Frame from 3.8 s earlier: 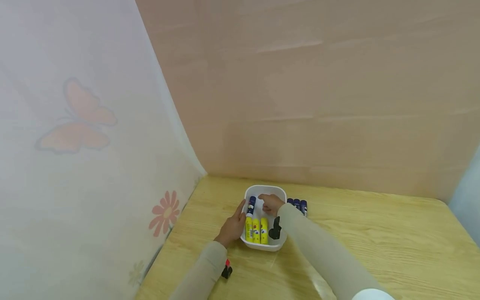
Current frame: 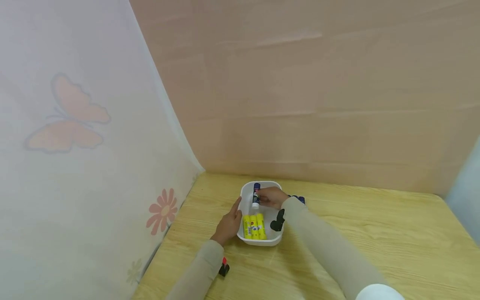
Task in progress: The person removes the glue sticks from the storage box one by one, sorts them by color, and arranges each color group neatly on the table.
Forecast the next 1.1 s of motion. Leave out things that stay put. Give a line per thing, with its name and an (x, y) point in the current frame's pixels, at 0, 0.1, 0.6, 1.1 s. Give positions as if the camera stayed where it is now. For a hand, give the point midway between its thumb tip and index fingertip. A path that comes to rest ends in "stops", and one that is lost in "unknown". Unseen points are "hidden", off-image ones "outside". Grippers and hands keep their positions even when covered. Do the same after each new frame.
dark blue glue stick: (257, 196) (259, 195) (285, 188) (310, 195)
right hand: (260, 195) (262, 194) (289, 187) (315, 193)

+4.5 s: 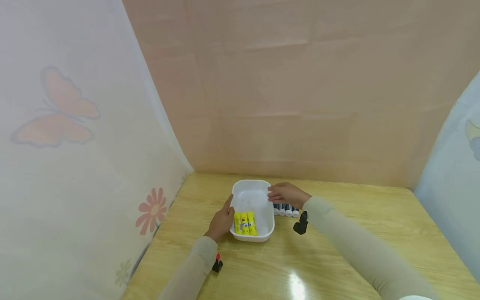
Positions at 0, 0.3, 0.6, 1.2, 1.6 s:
right hand: (274, 191) (268, 197) (263, 203) (258, 214) (258, 219)

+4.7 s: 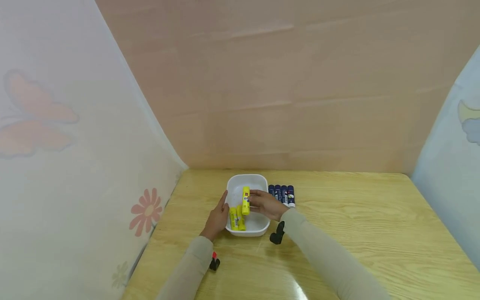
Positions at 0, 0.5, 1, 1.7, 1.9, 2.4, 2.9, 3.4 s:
yellow glue stick: (246, 201) (249, 197) (267, 195) (280, 213) (280, 214) (277, 221) stops
right hand: (251, 197) (255, 193) (273, 193) (286, 209) (286, 210) (282, 218) (279, 221) (278, 221)

